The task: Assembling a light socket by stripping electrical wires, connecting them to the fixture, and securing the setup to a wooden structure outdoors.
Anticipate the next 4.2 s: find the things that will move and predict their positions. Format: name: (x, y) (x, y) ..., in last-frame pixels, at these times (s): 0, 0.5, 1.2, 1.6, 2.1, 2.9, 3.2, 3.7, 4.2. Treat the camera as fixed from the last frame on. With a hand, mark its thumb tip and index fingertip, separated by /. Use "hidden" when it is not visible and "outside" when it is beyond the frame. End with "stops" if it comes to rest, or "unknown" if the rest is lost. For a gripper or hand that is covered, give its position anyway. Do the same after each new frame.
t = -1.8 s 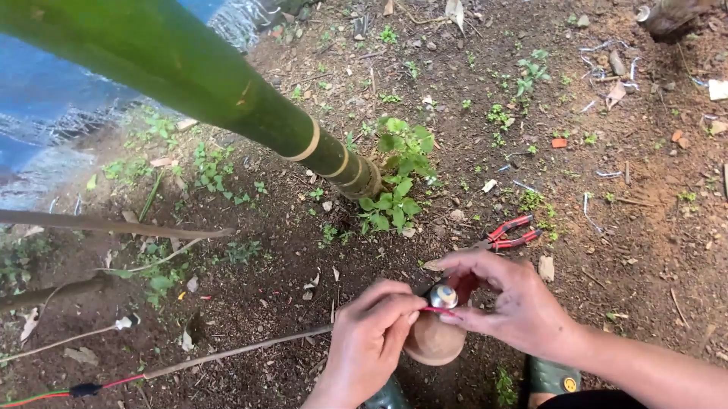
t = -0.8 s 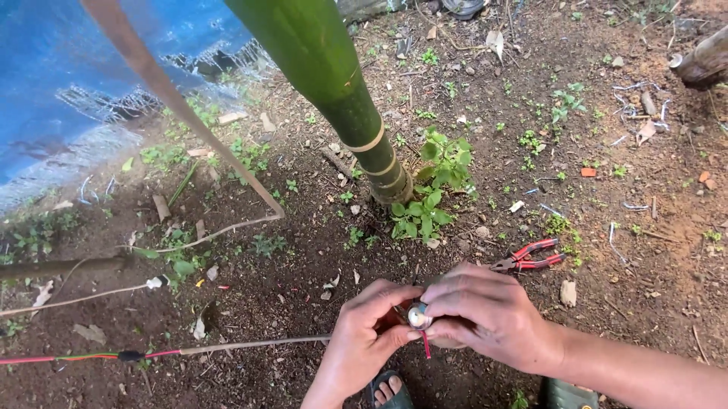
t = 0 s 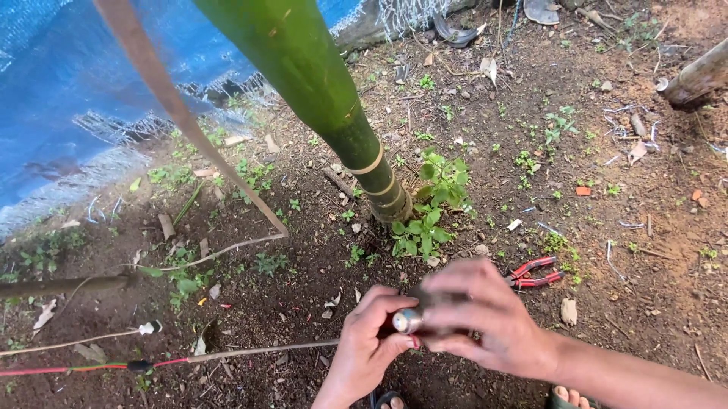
dusty light bulb with metal screw base: (430, 323) (432, 323) (434, 331) (432, 336) (446, 336) (419, 321) (421, 322) (428, 338) (425, 341)
grey electrical cable with red wire ends: (264, 350) (261, 361) (253, 366) (256, 368) (259, 368) (253, 357) (252, 350) (255, 341) (249, 342)
left hand: (411, 338)/(416, 308) (420, 342)/(413, 301) (431, 342)/(418, 329) (437, 344)/(422, 332) (436, 346)/(424, 330) (416, 327)/(399, 317) (418, 334)/(409, 330) (421, 340)/(414, 331) (412, 341)/(410, 337)
right hand: (426, 346)/(419, 316) (422, 355)/(419, 292) (429, 352)/(423, 318) (430, 349)/(427, 335) (446, 333)/(421, 309) (430, 323)/(427, 310) (421, 342)/(420, 328) (426, 342)/(426, 333) (444, 337)/(426, 324)

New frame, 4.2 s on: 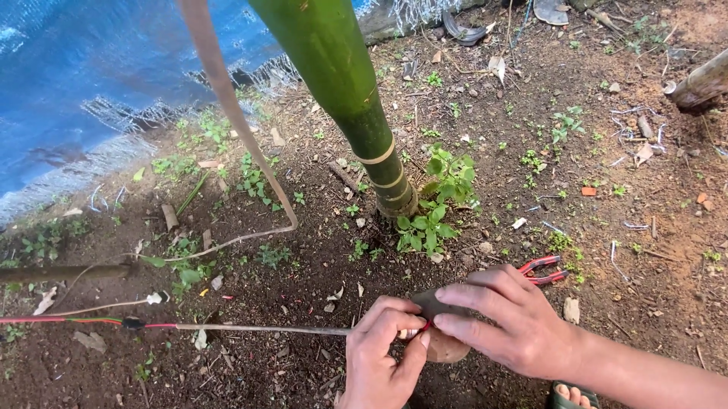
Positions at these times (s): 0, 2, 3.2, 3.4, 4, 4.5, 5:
dusty light bulb with metal screw base: (437, 332) (429, 297) (425, 298) (418, 293) (422, 304) (419, 309) (417, 309)
red and black pliers: (539, 272) (539, 272) (514, 282) (519, 271) (573, 242) (496, 296) (484, 304)
left hand: (423, 332)/(422, 328) (429, 315)/(427, 305) (420, 310)/(414, 299) (413, 305)/(407, 293) (416, 310)/(411, 294) (415, 317)/(411, 300) (417, 318)/(415, 304)

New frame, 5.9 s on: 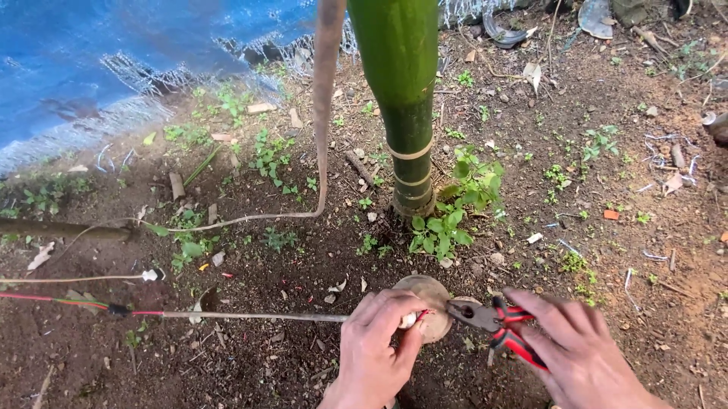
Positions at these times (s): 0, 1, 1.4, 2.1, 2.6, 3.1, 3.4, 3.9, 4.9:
dusty light bulb with metal screw base: (422, 310) (429, 317) (424, 317) (425, 323) (426, 324) (424, 314) (419, 318) (421, 326) (416, 324)
red and black pliers: (505, 325) (494, 354) (494, 337) (488, 331) (488, 330) (484, 352) (494, 329) (488, 330) (480, 345)
grey electrical cable with red wire ends: (250, 316) (256, 307) (255, 311) (254, 315) (253, 316) (257, 300) (254, 317) (255, 318) (255, 303)
right hand: (524, 357)/(510, 327) (507, 387)/(494, 370) (504, 373)/(496, 343) (516, 337)/(500, 322) (518, 338)/(505, 324) (517, 394)/(485, 392) (500, 362)/(501, 329) (512, 340)/(497, 321) (495, 384)/(474, 366)

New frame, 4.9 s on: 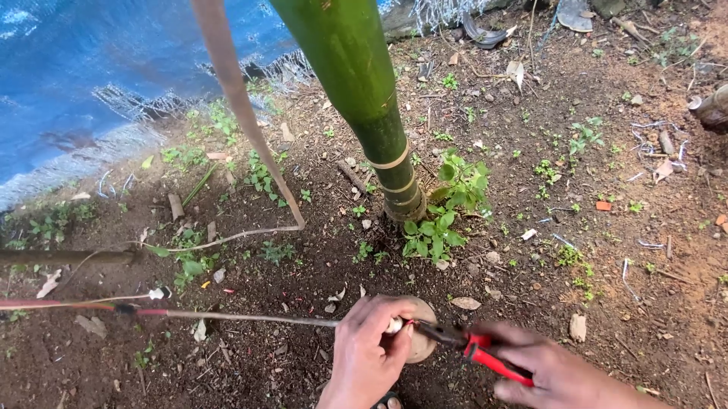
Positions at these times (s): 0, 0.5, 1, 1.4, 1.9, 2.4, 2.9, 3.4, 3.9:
dusty light bulb with metal screw base: (411, 329) (410, 333) (413, 335) (411, 329) (413, 333) (417, 326) (412, 323) (418, 320) (410, 311)
red and black pliers: (475, 347) (477, 335) (479, 342) (478, 332) (474, 331) (475, 345) (476, 322) (475, 330) (483, 321)
grey electrical cable with red wire ends: (250, 318) (250, 328) (254, 318) (254, 319) (252, 320) (259, 305) (256, 313) (262, 300) (258, 304)
left hand: (404, 325)/(411, 309) (403, 324)/(406, 306) (408, 330)/(413, 312) (405, 324)/(408, 305) (410, 321)/(409, 304) (407, 321)/(412, 304) (404, 314)/(408, 293) (412, 314)/(416, 302) (401, 306)/(404, 290)
right hand: (494, 385)/(473, 368) (503, 347)/(485, 322) (513, 361)/(490, 342) (497, 369)/(483, 334) (504, 342)/(487, 320) (491, 376)/(479, 358) (486, 320)/(490, 314) (498, 340)/(481, 328) (498, 329)/(495, 309)

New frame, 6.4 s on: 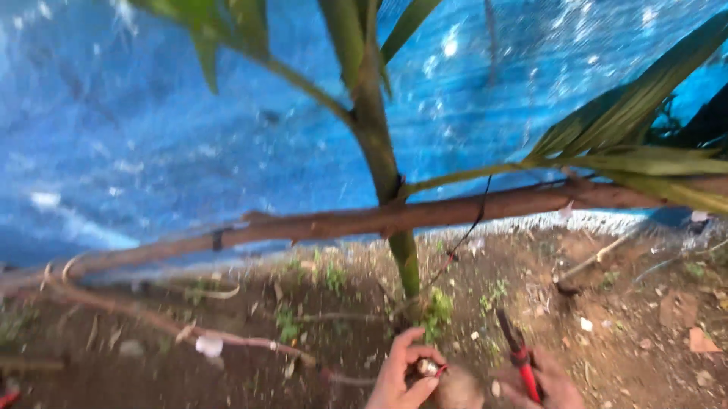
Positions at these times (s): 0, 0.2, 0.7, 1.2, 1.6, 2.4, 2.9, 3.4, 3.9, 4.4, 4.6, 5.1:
dusty light bulb with metal screw base: (453, 386) (457, 402) (430, 386) (404, 382) (384, 389) (346, 397) (360, 391) (336, 383) (293, 375) (260, 376) (247, 378) (229, 372)
red and black pliers: (521, 358) (486, 361) (453, 358) (418, 352) (454, 213) (412, 200) (404, 202) (397, 204) (337, 226) stops
grey electrical cable with red wire ends: (347, 379) (348, 392) (335, 399) outside outside outside outside hidden hidden hidden (174, 398) (162, 385)
left hand: (435, 374)/(426, 331) (441, 397)/(431, 340) (426, 390)/(419, 335) (393, 389)/(388, 343) (367, 393)/(367, 361) (332, 402)/(333, 379) (349, 398)/(345, 379) (327, 383)/(332, 369) (282, 376)/(288, 358) (249, 372)/(257, 359) (234, 376)/(243, 361) (220, 367)/(223, 353)
right hand: (502, 390)/(508, 356) (474, 385)/(465, 367) (451, 375)/(445, 359) (417, 372)/(411, 358) (444, 229)/(446, 215) (428, 184)/(449, 170) (424, 204)/(471, 149) (415, 199)/(430, 165) (413, 205)/(446, 164) (269, 248)/(260, 239) (262, 249)/(256, 236) (262, 243)/(262, 241)

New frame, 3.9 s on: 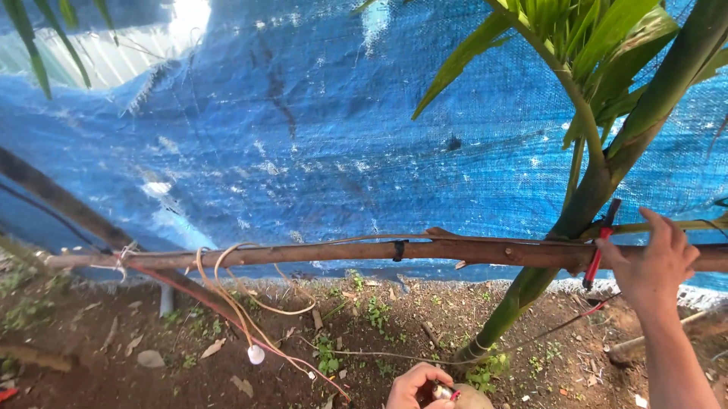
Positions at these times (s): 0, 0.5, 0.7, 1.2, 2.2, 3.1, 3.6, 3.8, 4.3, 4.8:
dusty light bulb with metal screw base: (464, 399) (432, 395) (418, 396) (399, 386) (402, 374) (400, 367) (413, 382) (416, 386) (427, 401) outside
grey electrical cable with red wire ends: hidden hidden (332, 407) (319, 391) (326, 365) (330, 365) (338, 371) (338, 378) (344, 382) (389, 405)
strip of black tape: (399, 250) (399, 250) (401, 248) (411, 248) (390, 346) (389, 338) (401, 358) (404, 364) (413, 382) outside
left hand: (454, 398)/(451, 381) (420, 389)/(421, 377) (404, 391)/(407, 377) (386, 379)/(387, 365) (389, 377)/(384, 331) (395, 365)/(386, 334) (405, 383)/(407, 360) (407, 384)/(411, 365) outside/(422, 385) outside
right hand: (600, 243)/(642, 210) (421, 264)/(418, 254) (409, 265)/(413, 251) (428, 259)/(428, 256) (408, 373)/(411, 369) (394, 364)/(401, 367) (408, 388)/(413, 386) (409, 396)/(415, 395) outside outside

